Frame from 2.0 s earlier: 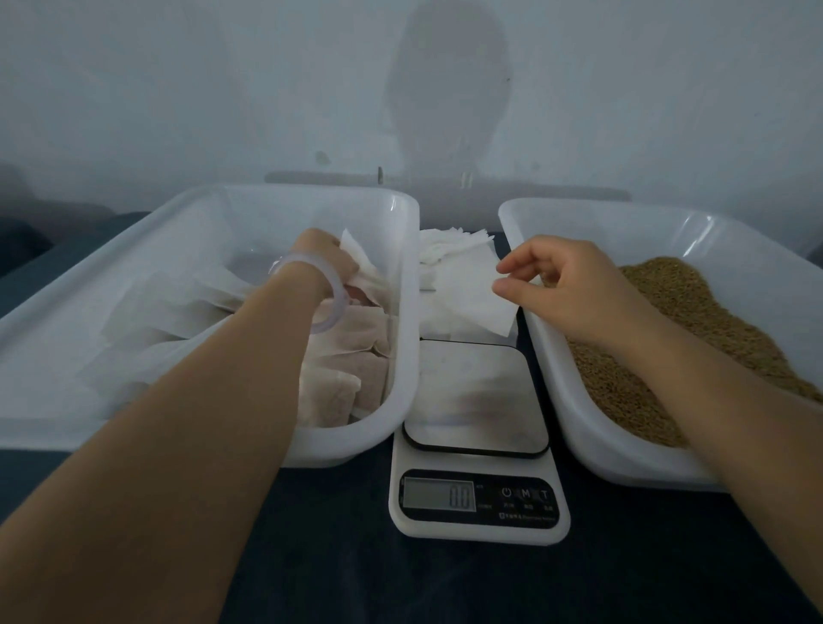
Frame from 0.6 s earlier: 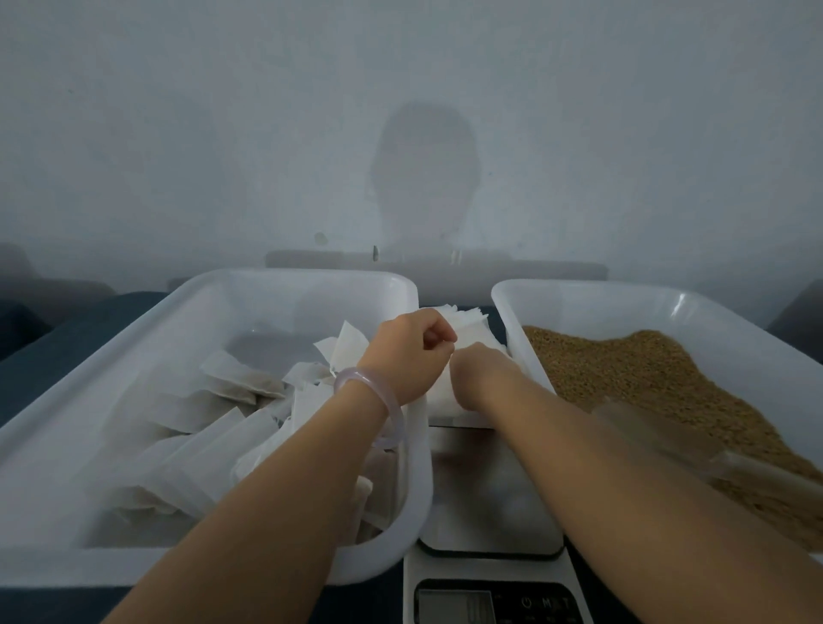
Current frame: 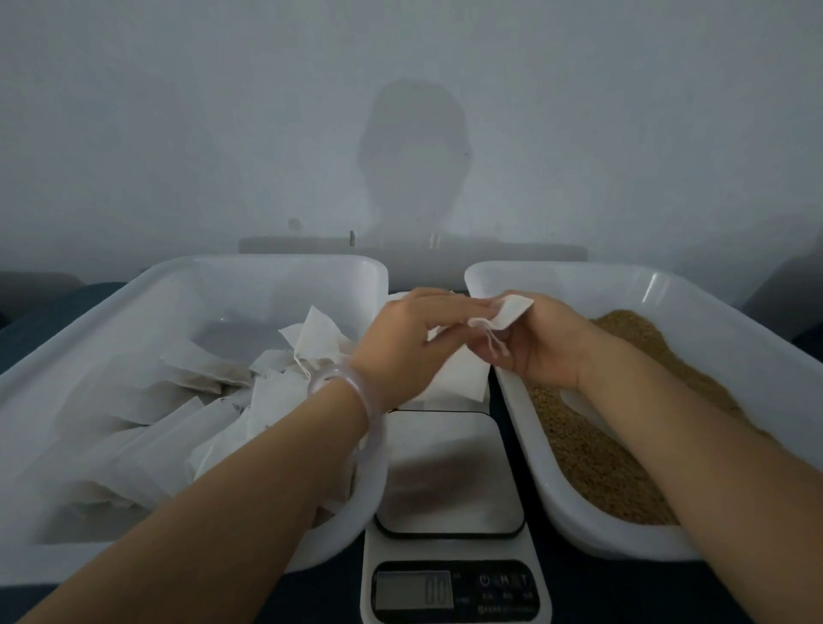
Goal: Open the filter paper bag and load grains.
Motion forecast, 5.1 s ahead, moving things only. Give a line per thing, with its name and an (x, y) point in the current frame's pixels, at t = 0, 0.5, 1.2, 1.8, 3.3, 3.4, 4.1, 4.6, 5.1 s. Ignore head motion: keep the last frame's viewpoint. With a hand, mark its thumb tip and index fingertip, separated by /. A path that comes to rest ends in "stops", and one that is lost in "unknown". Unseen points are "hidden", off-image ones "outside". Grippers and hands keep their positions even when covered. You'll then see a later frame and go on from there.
white drawstring filter paper bag: (502, 315) (447, 324) (446, 323) (451, 320) (462, 289) (454, 302) (450, 329) (464, 329) (481, 333)
clear plastic scoop: (585, 409) (585, 409) (585, 409) (585, 409) (585, 409) (585, 409) (585, 409) (585, 409) (632, 420)
left hand: (474, 321)/(489, 306) (455, 310)/(442, 314) (468, 332)/(445, 303) (451, 282)/(441, 276) (430, 279)/(424, 263) (466, 323)/(433, 233) (473, 355)/(443, 321) (499, 348)/(460, 336) (516, 352)/(476, 344)
right hand: (476, 307)/(461, 314) (442, 320)/(450, 309) (458, 320)/(450, 328) (471, 317)/(466, 298) (485, 302)/(475, 268) (470, 321)/(456, 290) (464, 347)/(441, 311) (532, 322)/(509, 296) (654, 436)/(638, 406)

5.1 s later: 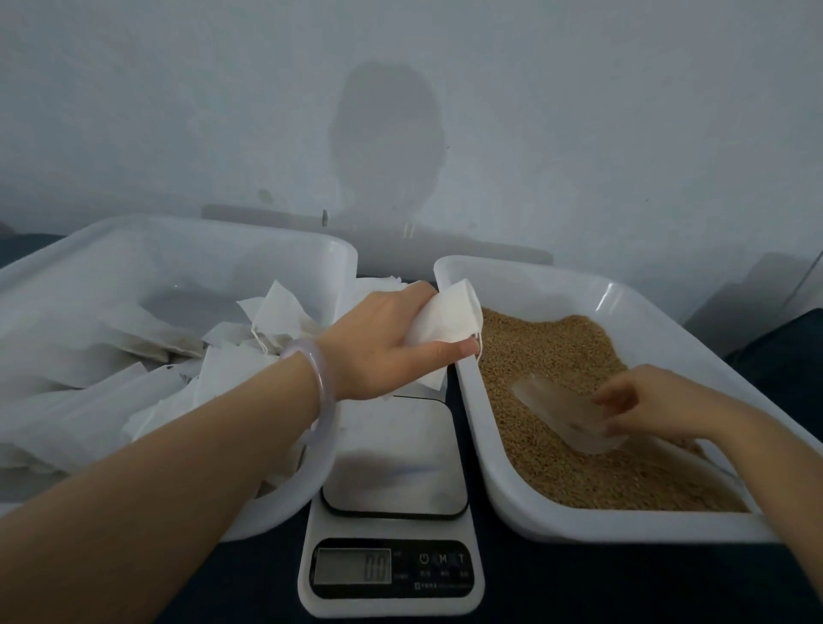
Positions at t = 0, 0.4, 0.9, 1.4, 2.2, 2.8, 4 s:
clear plastic scoop: (576, 417) (579, 416) (572, 387) (527, 354) (578, 466) (588, 406) (605, 406)
left hand: (475, 341)/(437, 330) (471, 337)/(439, 330) (465, 328)/(434, 327) (473, 327)/(432, 333) (474, 322)/(434, 334) (462, 331)/(440, 333) (464, 337)/(436, 335)
right hand: (594, 433)/(583, 405) (601, 408)/(600, 414) (591, 377)/(591, 378) (562, 389)/(549, 349) (639, 488)/(585, 466) (647, 446)/(613, 411) (672, 426)/(643, 395)

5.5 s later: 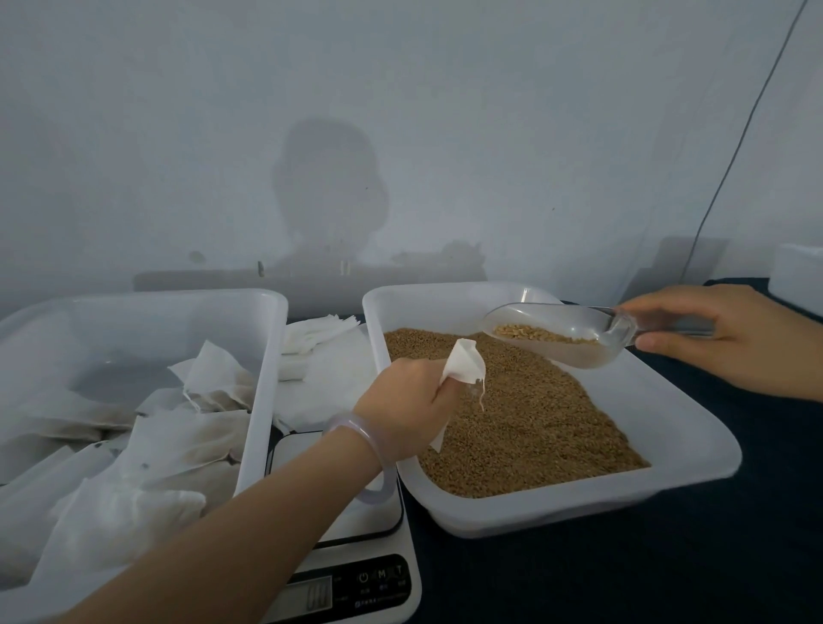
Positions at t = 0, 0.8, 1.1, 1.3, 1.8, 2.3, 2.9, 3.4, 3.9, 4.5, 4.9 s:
white drawstring filter paper bag: (459, 373) (481, 392) (481, 395) (489, 398) (488, 398) (479, 413) (461, 390) (463, 399) (472, 435) stops
clear plastic scoop: (566, 333) (558, 364) (558, 380) (555, 377) (544, 372) (517, 363) (548, 377) (516, 440) (545, 388) (540, 396) (531, 383)
left hand: (463, 366)/(441, 406) (482, 388)/(482, 363) (477, 386)/(475, 372) (507, 408)/(479, 382) (523, 417)/(483, 377) (508, 413)/(466, 386) (464, 367)/(449, 375) (473, 375)/(453, 386) (488, 425)/(464, 396) (486, 430)/(475, 411) (487, 422)/(486, 398)
right hand: (639, 343)/(604, 314) (631, 365)/(590, 340) (628, 382)/(587, 356) (620, 378)/(584, 352) (585, 352)/(558, 331) (550, 318)/(513, 299) (603, 379)/(581, 356) (565, 433)/(544, 414) (600, 388)/(577, 367) (585, 382)/(561, 361) (559, 342)/(529, 332)

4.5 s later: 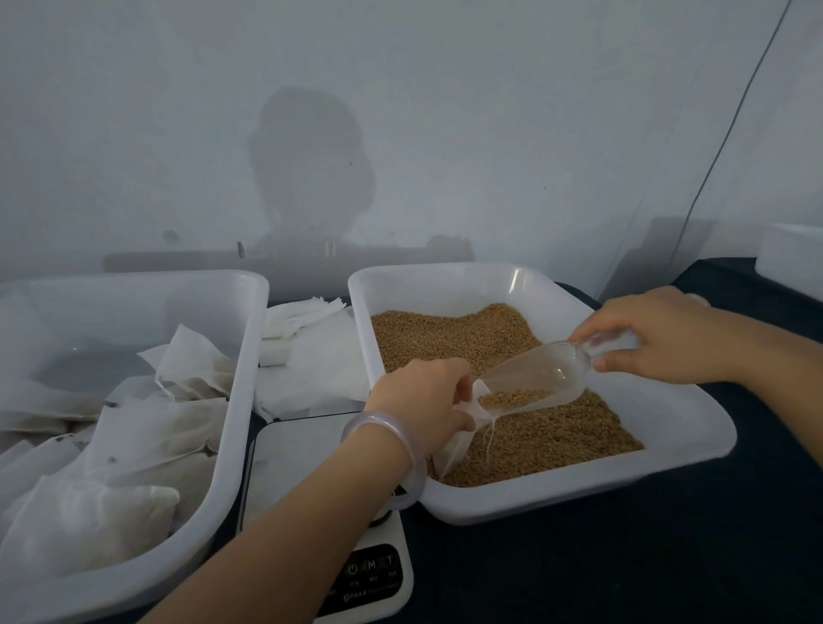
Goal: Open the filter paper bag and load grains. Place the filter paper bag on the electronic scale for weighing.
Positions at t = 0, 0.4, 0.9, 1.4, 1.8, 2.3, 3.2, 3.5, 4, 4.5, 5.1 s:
white drawstring filter paper bag: (463, 425) (467, 421) (463, 411) (466, 412) (462, 422) (465, 413) (428, 355) (335, 357) (320, 354) (319, 403) (328, 426)
clear plastic scoop: (536, 378) (527, 365) (557, 378) (556, 395) (529, 357) (518, 347) (552, 427) stops
left hand: (479, 413)/(468, 394) (481, 406)/(479, 380) (456, 384)/(459, 387) (452, 394)/(461, 398) (454, 387)/(464, 391) (447, 391)/(459, 396) (440, 299)/(405, 315) (367, 306)/(314, 304) (332, 359)/(328, 350) (324, 425)/(295, 418) (320, 422)/(320, 418)
right hand: (582, 362)/(557, 341) (556, 322)/(525, 311) (602, 365)/(577, 345) (609, 390)/(588, 369) (578, 331)/(553, 310) (550, 361)/(546, 343) (407, 357)/(417, 277) (339, 345)/(335, 300) (335, 328)/(337, 293) (320, 414)/(343, 404) (328, 435)/(367, 424)

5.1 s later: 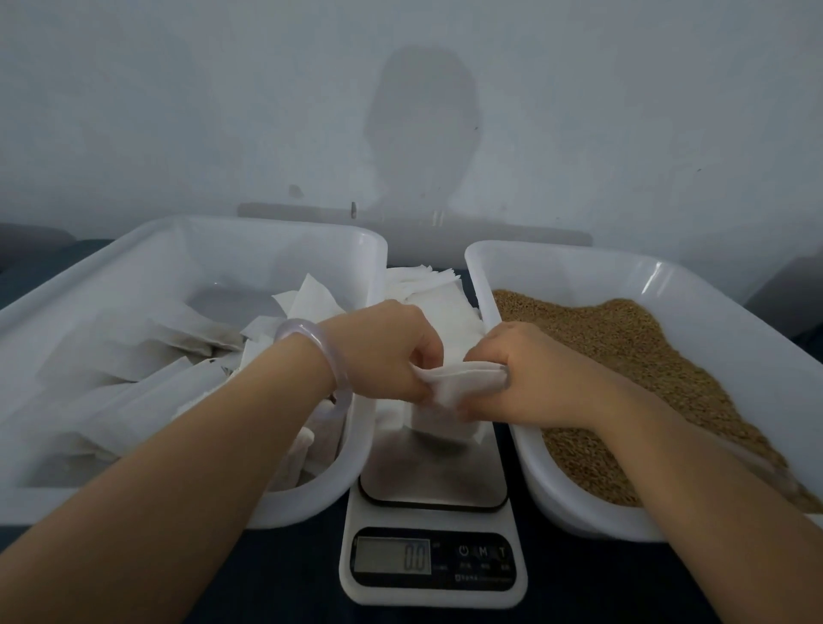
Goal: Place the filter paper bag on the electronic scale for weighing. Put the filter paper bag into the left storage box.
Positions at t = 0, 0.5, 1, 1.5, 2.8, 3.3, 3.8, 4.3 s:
white drawstring filter paper bag: (450, 399) (439, 404) (439, 416) (440, 415) (439, 412) (445, 383) (464, 323) (477, 347)
left hand: (442, 393)/(441, 388) (432, 413)/(408, 401) (432, 417)/(430, 405) (438, 431)/(436, 401) (445, 432)/(443, 395) (458, 369)/(418, 369) (470, 378)/(477, 346) (477, 404)/(486, 373)
right hand: (450, 408)/(494, 405) (444, 408)/(492, 414) (432, 414)/(434, 405) (431, 426)/(440, 409) (435, 438)/(436, 405) (442, 376)/(446, 319) (486, 293)/(480, 271) (499, 293)/(489, 316)

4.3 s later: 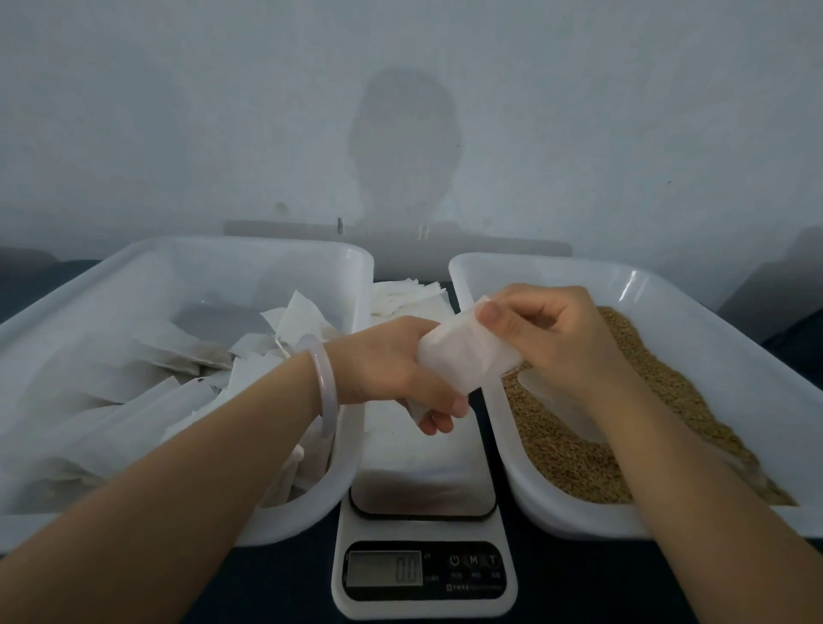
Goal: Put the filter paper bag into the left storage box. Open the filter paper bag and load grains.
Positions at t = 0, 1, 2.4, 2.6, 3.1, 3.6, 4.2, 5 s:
white drawstring filter paper bag: (460, 358) (451, 330) (424, 338) (423, 328) (565, 334) (578, 346) (589, 359) (433, 375)
clear plastic scoop: (563, 407) (563, 402) (572, 437) (595, 422) (727, 323) (718, 341) (689, 317) (590, 444)
left hand: (463, 413)/(470, 382) (474, 365)/(470, 370) (454, 350)/(467, 370) (449, 341)/(448, 354) (610, 384)/(575, 332) (605, 377)/(581, 331) (636, 394)/(604, 361) (476, 354)/(500, 368)
right hand: (478, 305)/(470, 328) (652, 428)/(647, 410) (661, 439)/(628, 417) (687, 426)/(658, 397) outside outside/(818, 299) outside/(787, 253) (604, 416)/(582, 356)

